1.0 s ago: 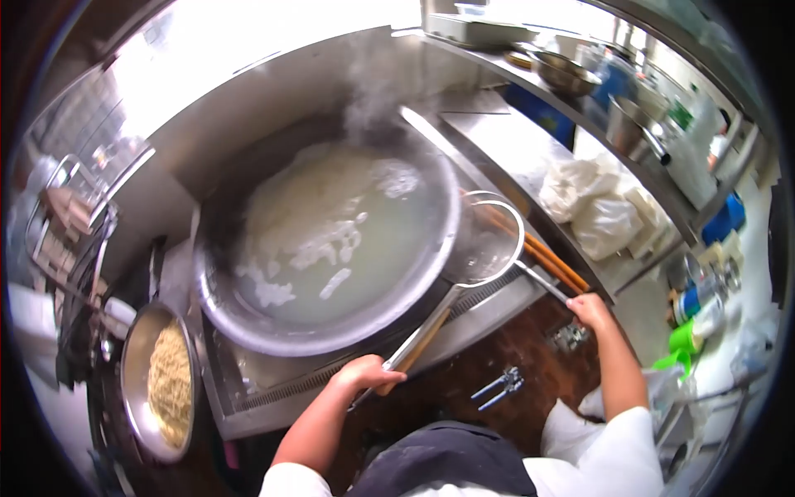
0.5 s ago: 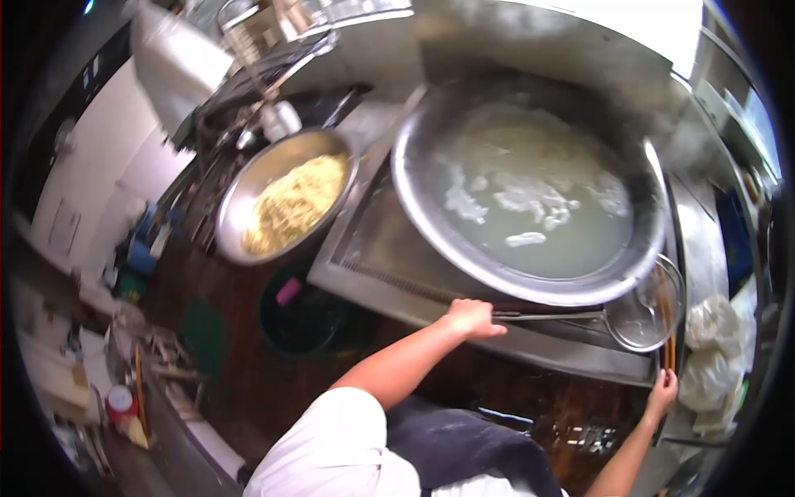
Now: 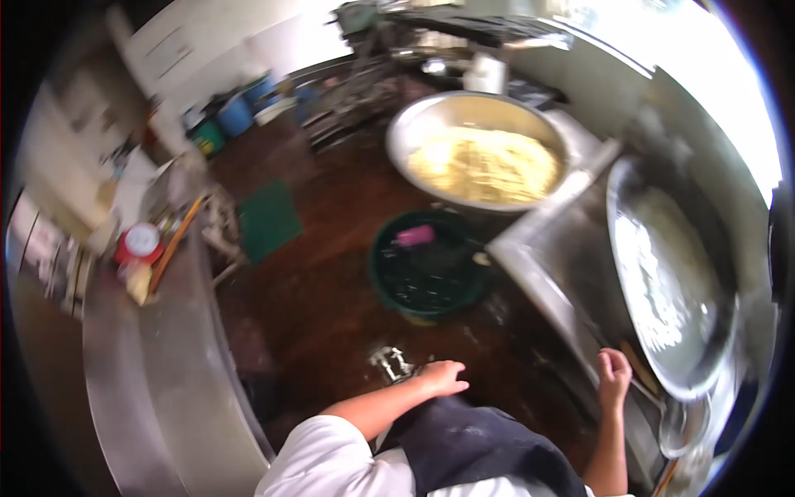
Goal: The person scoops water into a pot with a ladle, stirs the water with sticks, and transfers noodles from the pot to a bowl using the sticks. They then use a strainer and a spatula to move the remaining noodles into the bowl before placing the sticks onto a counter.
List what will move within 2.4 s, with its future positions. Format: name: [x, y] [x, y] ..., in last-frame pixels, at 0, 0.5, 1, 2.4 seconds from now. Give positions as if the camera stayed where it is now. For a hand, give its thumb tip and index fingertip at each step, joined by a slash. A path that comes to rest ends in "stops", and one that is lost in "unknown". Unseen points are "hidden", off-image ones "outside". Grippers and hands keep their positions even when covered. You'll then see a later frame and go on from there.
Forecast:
left hand: [466, 384]/[462, 366] [323, 349]/[334, 360] [338, 310]/[340, 311] [208, 257]/[212, 259]
right hand: [601, 355]/[599, 353] [423, 276]/[420, 282] [358, 301]/[357, 302] [190, 219]/[190, 209]

